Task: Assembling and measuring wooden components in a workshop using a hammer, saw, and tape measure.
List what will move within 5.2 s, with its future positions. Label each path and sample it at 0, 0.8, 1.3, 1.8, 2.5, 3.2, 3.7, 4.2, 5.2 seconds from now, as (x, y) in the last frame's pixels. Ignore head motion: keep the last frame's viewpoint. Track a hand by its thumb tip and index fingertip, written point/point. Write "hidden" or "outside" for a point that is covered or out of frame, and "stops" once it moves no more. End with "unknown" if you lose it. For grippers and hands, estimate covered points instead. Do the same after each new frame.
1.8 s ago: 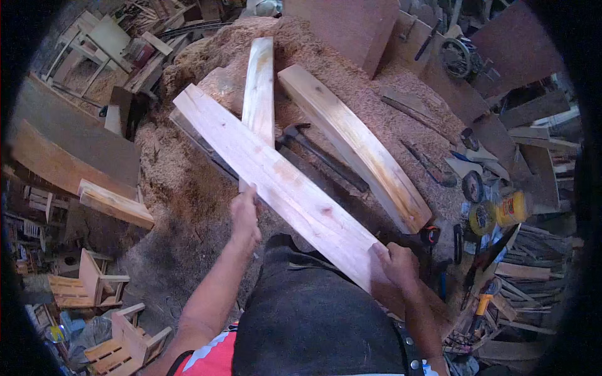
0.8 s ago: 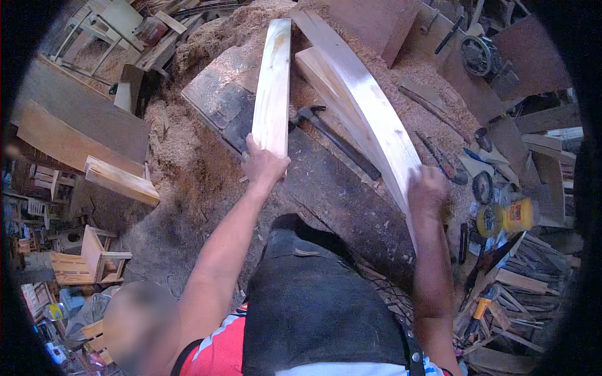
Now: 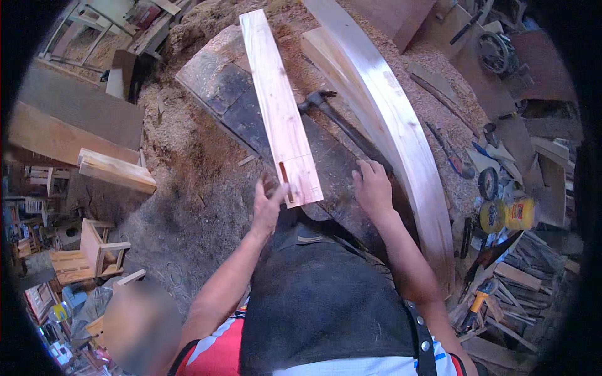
long wide pale wooden plank: (403, 132) (403, 132) (403, 132) (398, 119) (410, 160) (463, 141) (394, 89) (431, 86) (478, 182)
short pale wooden beam with mortise slot: (279, 108) (287, 117) (298, 130) (300, 130) (306, 138) (306, 138) (295, 131) (322, 151) (319, 149)
large dark claw hammer: (345, 129) (376, 130) (449, 159) (444, 170) (444, 170) (444, 170) (444, 170) (444, 170) hidden
left hand: (284, 185)/(266, 174) (291, 171)/(304, 170) (331, 190)/(330, 204) (349, 208)/(349, 216) (414, 145)/(425, 151) (565, 158)/(535, 76) (551, 187)/(530, 100) (545, 205)/(532, 120) (532, 218)/(524, 146)
right hand: (356, 174)/(360, 159) (389, 184)/(400, 173) (454, 177)/(461, 171) (406, 207)/(430, 177) (401, 255)/(432, 235) (478, 215)/(460, 194) (337, 220)/(363, 190) (386, 223)/(413, 188) (392, 231)/(403, 225)

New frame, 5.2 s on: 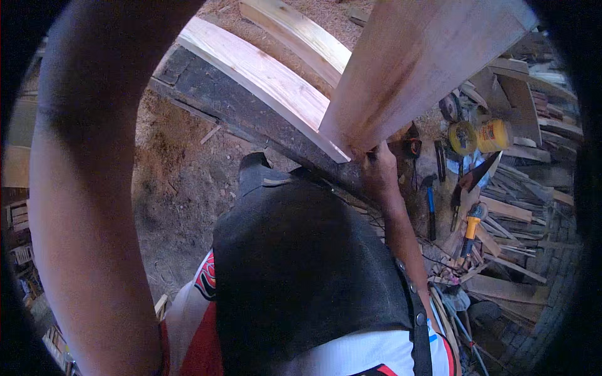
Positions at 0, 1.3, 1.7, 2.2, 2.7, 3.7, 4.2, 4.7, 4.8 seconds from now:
long wide pale wooden plank: (419, 61) (357, 75) (442, 90) (392, 69) (437, 68) (454, 50) (456, 88) (478, 108) (510, 122)
short pale wooden beam with mortise slot: (263, 80) (291, 95) (291, 95) (291, 95) (291, 95) (291, 95) (291, 95) (291, 95) (264, 77)
left hand: (476, 52)/(443, 8) (519, 94)/(494, 50) (523, 79)/(494, 37) (528, 74)/(499, 34) (540, 66)/(511, 32) unknown
right hand: (355, 148)/(365, 140) (499, 56)/(485, 8) (522, 113)/(540, 89) (493, 61)/(508, 38) (493, 81)/(505, 73) (493, 86)/(511, 68) unknown

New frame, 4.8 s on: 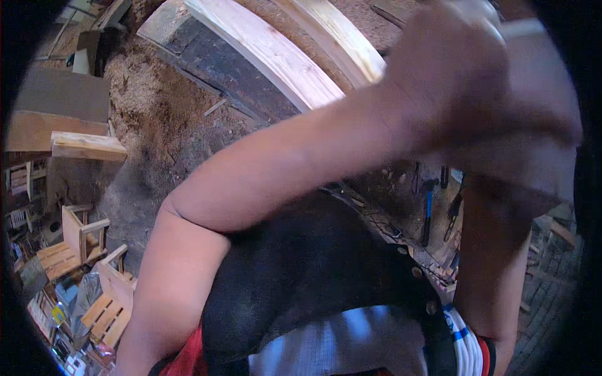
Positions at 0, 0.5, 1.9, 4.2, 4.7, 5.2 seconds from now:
long wide pale wooden plank: (527, 141) (535, 117) (486, 58) (528, 148) (484, 123) outside
short pale wooden beam with mortise slot: (268, 52) (268, 53) (234, 65) (273, 50) (285, 191) (285, 191)
left hand: (551, 127)/(509, 59) (537, 157)/(478, 67) (470, 39)/(429, 8) unknown

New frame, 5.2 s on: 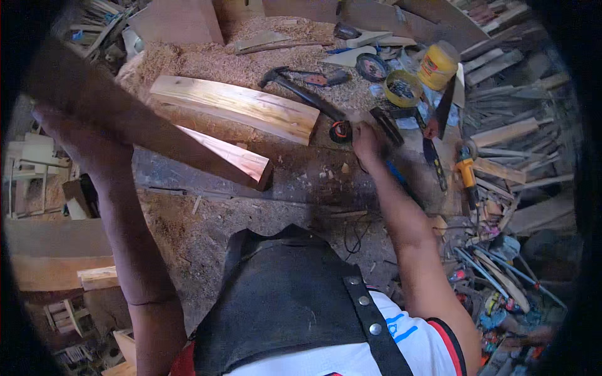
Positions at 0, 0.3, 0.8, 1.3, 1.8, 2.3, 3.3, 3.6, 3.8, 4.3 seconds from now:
long wide pale wooden plank: (103, 99) (62, 96) hidden hidden (189, 34) (201, 148) (195, 163) (192, 164) (192, 164) (182, 134)
large dark claw hammer: (303, 93) (303, 93) (300, 76) hidden hidden (310, 225) (262, 238) (261, 234) (262, 232) (308, 229)
left hand: (50, 104)/(82, 69) (67, 130)/(98, 106) (92, 82)/(137, 60) (120, 48)/(158, 52) (139, 27)/(147, 23) (98, 39)/(127, 35) unknown
right hand: (355, 131)/(358, 130) (327, 113)/(328, 110) (310, 93)/(311, 81) unknown

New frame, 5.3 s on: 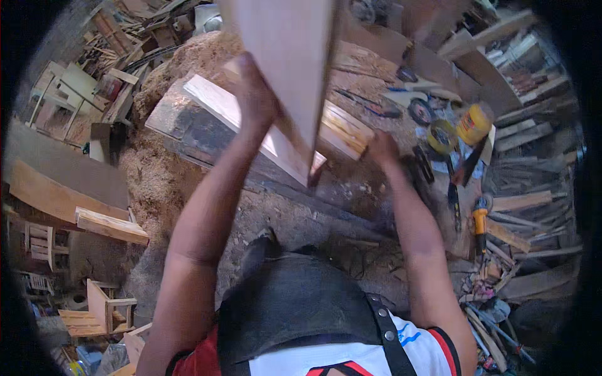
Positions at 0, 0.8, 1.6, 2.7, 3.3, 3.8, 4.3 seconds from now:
long wide pale wooden plank: (292, 56) (345, 63) (348, 71) (283, 186) (318, 225) (320, 221) (298, 217)
short pale wooden beam with mortise slot: (240, 120) (217, 114) (206, 121) (181, 129) (190, 118) (189, 117) (191, 123)
large dark claw hammer: (388, 183) hidden hidden hidden (410, 172) stops
left hand: (235, 56)/(267, 54) (273, 155)/(284, 166) (269, 174)/(279, 188) (152, 188)/(171, 181) (142, 185)/(148, 185) (145, 181)/(154, 179) (147, 192)/(160, 189)
right hand: (374, 141)/(375, 135) outside (391, 1)/(393, 2) (366, 203)/(353, 202) (314, 228)/(302, 230) (314, 234)/(307, 235) (321, 234)/(313, 235)

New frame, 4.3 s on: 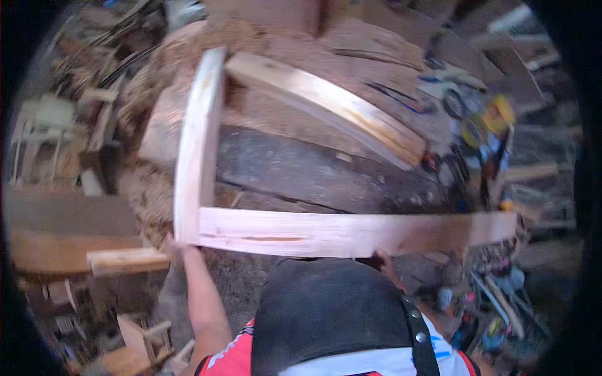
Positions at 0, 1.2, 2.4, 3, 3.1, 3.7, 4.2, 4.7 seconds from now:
long wide pale wooden plank: (348, 235) (341, 204) (319, 198) (291, 192) (278, 190) (251, 180) stops
short pale wooden beam with mortise slot: (199, 146) (189, 98) (185, 105) (184, 108) (181, 111) (185, 120) stops
large dark claw hammer: (446, 179) (446, 179) hidden (382, 99) (331, 103) (152, 124) (152, 110) (152, 121)
left hand: (164, 232)/(177, 223) (143, 155)/(148, 158) (279, 176)/(261, 171) (275, 163)/(260, 170) (259, 158)/(249, 167) (235, 145)/(233, 157) stops
right hand: (375, 250)/(365, 251) (320, 218)/(302, 219) (459, 171)/(465, 170) (395, 104)/(399, 89) (352, 106)/(352, 91) (161, 129)/(159, 118) (162, 129)/(161, 128) (155, 129)/(156, 121)

